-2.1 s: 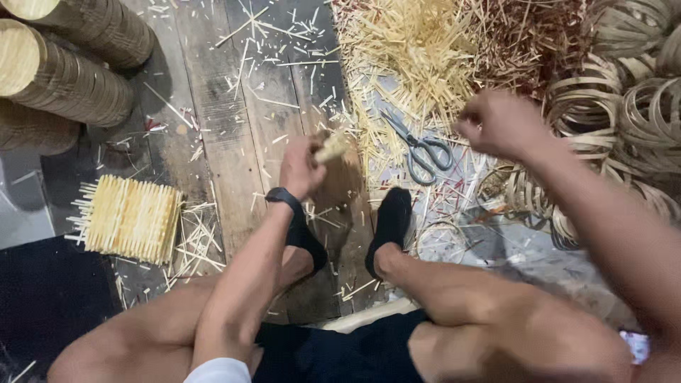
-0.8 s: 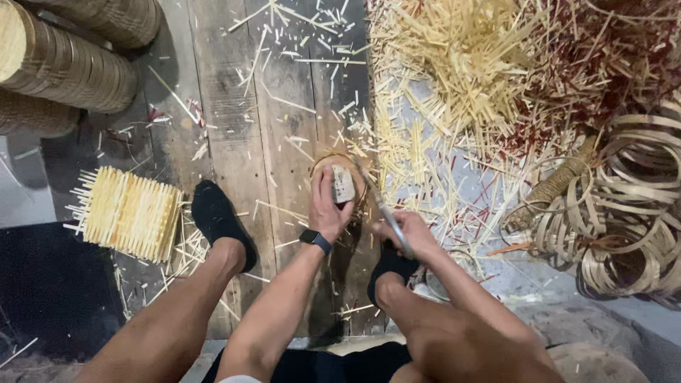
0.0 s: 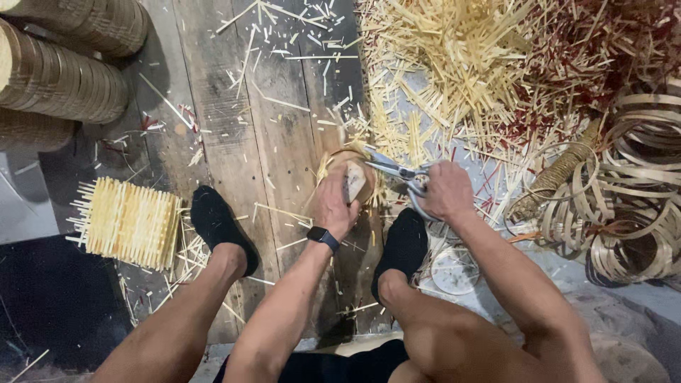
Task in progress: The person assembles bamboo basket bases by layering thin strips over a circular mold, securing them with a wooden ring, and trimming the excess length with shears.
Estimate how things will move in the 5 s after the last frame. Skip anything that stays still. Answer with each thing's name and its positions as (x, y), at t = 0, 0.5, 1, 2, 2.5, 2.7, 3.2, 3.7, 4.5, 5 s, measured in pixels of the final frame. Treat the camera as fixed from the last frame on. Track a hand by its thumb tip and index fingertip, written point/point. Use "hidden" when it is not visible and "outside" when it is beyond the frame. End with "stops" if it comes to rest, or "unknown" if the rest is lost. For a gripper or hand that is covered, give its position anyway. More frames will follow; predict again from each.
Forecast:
grey metal shears: (402, 173) (395, 170) (396, 169) (399, 170) (403, 171) (397, 170) (396, 170) (398, 171) (445, 152) (445, 152)
round wooden mold with block handle: (352, 181) (355, 185) (354, 184) (351, 182) (347, 182) (353, 183) (356, 188) (357, 191) (361, 201) (361, 201)
round woven basket base with rim: (347, 177) (350, 183) (350, 184) (347, 182) (346, 181) (348, 181) (350, 185) (352, 190) (359, 194) (358, 193)
left hand: (355, 200)/(344, 163) (345, 201)/(357, 169) (368, 200)/(362, 171) (351, 199)/(342, 166) (360, 198)/(333, 169) (368, 193)/(337, 166) (364, 202)/(350, 166) (363, 209)/(352, 170) (352, 164)/(351, 167) (340, 166)/(338, 165)
right hand: (415, 190)/(434, 178) (416, 182)/(429, 171) (416, 181)/(432, 173) (416, 180)/(432, 171) (419, 178)/(433, 168) (412, 182)/(431, 170) (417, 182)/(431, 170) (417, 181)/(432, 170) (378, 183)/(381, 182) (378, 184)/(381, 186)

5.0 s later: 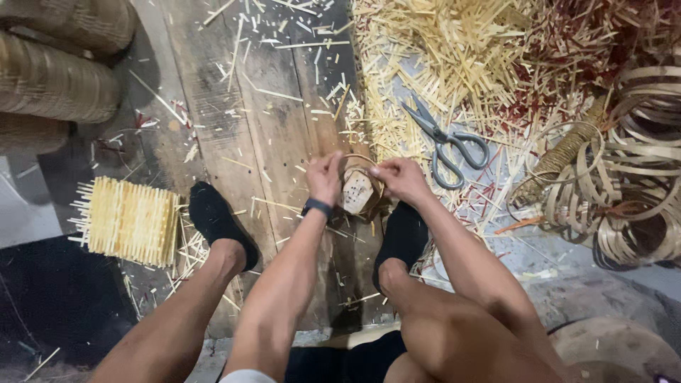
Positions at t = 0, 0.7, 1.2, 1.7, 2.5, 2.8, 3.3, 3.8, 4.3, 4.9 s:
round wooden mold with block handle: (358, 190) (352, 176) (351, 172) (364, 189) (371, 185) (344, 184) (344, 177) stops
round woven basket base with rim: (358, 183) (355, 178) (351, 170) (364, 174) outside stops
woven bamboo strip mat: (130, 221) (130, 221) (130, 221) (130, 221) (130, 221) (130, 221) (124, 209) (153, 164) (165, 165) (283, 163)
left hand: (336, 156)/(334, 155) (331, 183)/(334, 181) (331, 185)/(333, 182) (338, 167)/(342, 158) (329, 174)/(331, 180) (313, 174)/(309, 168) (178, 221)/(120, 209) (200, 197)/(176, 166) (144, 187)/(145, 191) (239, 170)/(226, 154)
right hand: (374, 174)/(379, 175) (379, 188)/(377, 190) (376, 182)/(376, 193) (357, 190)/(356, 184) (376, 190)/(368, 188) (356, 187)/(354, 183) (359, 196)/(358, 205) (361, 200)/(359, 207) (360, 202)/(359, 210) (379, 167)/(370, 170)

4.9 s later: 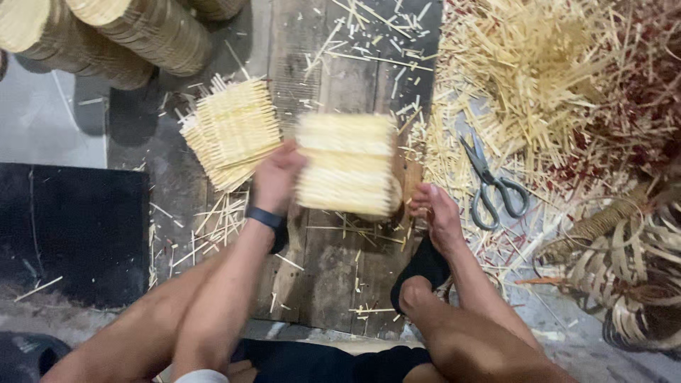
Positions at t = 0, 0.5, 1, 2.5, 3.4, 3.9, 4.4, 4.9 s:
woven bamboo strip mat: (345, 164) (376, 189) (381, 194) (388, 187) stops
thin bamboo ring: hidden hidden hidden (405, 275) (399, 201) (387, 182) (384, 190) (387, 188)
left hand: (301, 159)/(290, 141) (350, 187)/(342, 177) (348, 191)/(330, 172) (376, 168)/(399, 200) (375, 155)/(367, 170) (355, 162)/(354, 165) (355, 183)/(350, 177) (357, 179)/(352, 173)
right hand: (429, 192)/(417, 192) (405, 193)/(411, 191) (496, 200)/(504, 195) (392, 227)/(397, 216) (442, 171)/(422, 189) (419, 182)/(422, 182) stops

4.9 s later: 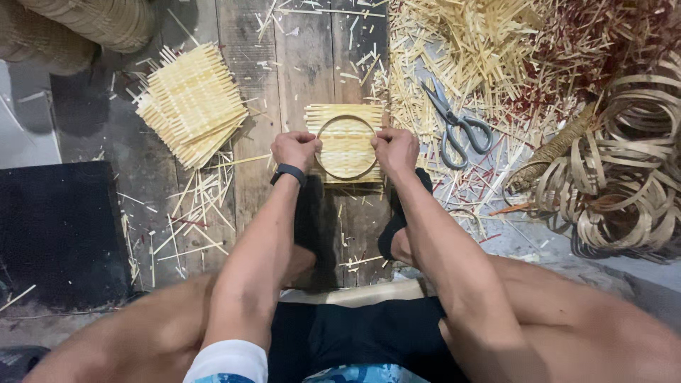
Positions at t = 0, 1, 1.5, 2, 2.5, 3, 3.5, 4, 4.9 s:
grey metal shears: (452, 120) (452, 120) (452, 120) (452, 120) (452, 120) (452, 120) (447, 139) (434, 154) (413, 141)
woven bamboo strip mat: (346, 143) (346, 143) (361, 151) (355, 156) (353, 153) (356, 150) (348, 144) (363, 140) (362, 144)
thin bamboo ring: (347, 147) (347, 154) (357, 154) (354, 158) (352, 155) (356, 150) (348, 144) (363, 140) (362, 144)
left hand: (317, 143)/(311, 139) (323, 140)/(317, 136) (357, 124)/(356, 121) (352, 122)/(344, 129) (345, 121)/(341, 125) (357, 162)/(362, 159) (366, 148)/(356, 128) (373, 158)/(371, 128) (367, 154)/(361, 120)
right hand: (375, 139)/(379, 134) (373, 146)/(377, 150) (348, 182)/(348, 189) (373, 140)/(376, 143) (411, 115)/(408, 127) (494, 146)/(499, 143) (446, 163)/(460, 149) (427, 169)/(446, 168) (428, 152)/(439, 145)

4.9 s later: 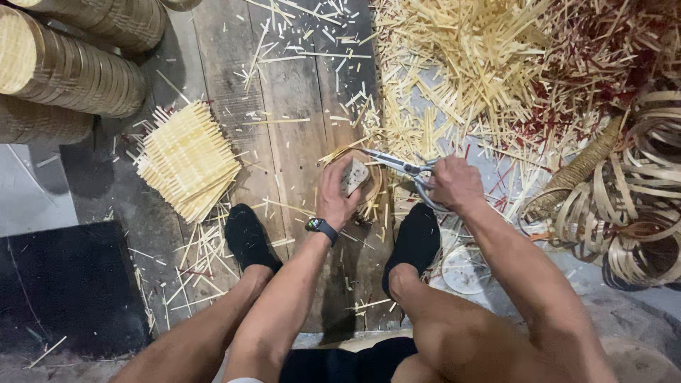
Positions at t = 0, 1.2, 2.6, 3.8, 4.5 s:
grey metal shears: (410, 169) (403, 167) (405, 164) (457, 153) (420, 165)
left hand: (358, 190)/(347, 157) (369, 194)/(353, 159) (371, 194)/(361, 168) (357, 186)/(321, 163) (368, 198)/(344, 165)
right hand: (428, 180)/(441, 171) (418, 177)/(435, 166) (422, 173)/(437, 165) (450, 170)/(474, 168) (435, 181)/(451, 178)

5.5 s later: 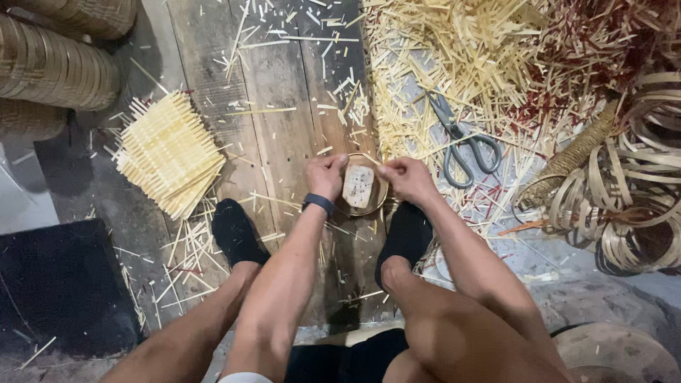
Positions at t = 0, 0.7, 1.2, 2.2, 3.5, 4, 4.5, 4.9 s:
round wooden mold with block handle: (359, 186) (350, 175) (367, 182) (357, 179) (328, 162) hidden hidden hidden
woven bamboo strip mat: (359, 185) (351, 177) (363, 170) outside stops
thin bamboo ring: (359, 185) (351, 176) (363, 170) outside stops
woven bamboo strip mat: (170, 144) (170, 144) (170, 144) (170, 144) (161, 122) (311, 160) (326, 162) (329, 164)
woven bamboo strip mat: hidden hidden hidden hidden (185, 132) (199, 89) stops
left hand: (342, 156)/(339, 155) (331, 179)/(333, 176) (344, 163)/(346, 155) (340, 169)/(341, 172) (152, 148)/(146, 153) (285, 171)/(276, 155) (303, 172)/(292, 163) (306, 175)/(290, 161)
right hand: (383, 173)/(386, 174) (377, 181)/(381, 186) (354, 188)/(364, 183) (373, 175)/(362, 176) (365, 183)/(364, 188) (366, 160)/(362, 162) (356, 164)/(360, 158) (436, 145)/(442, 138)

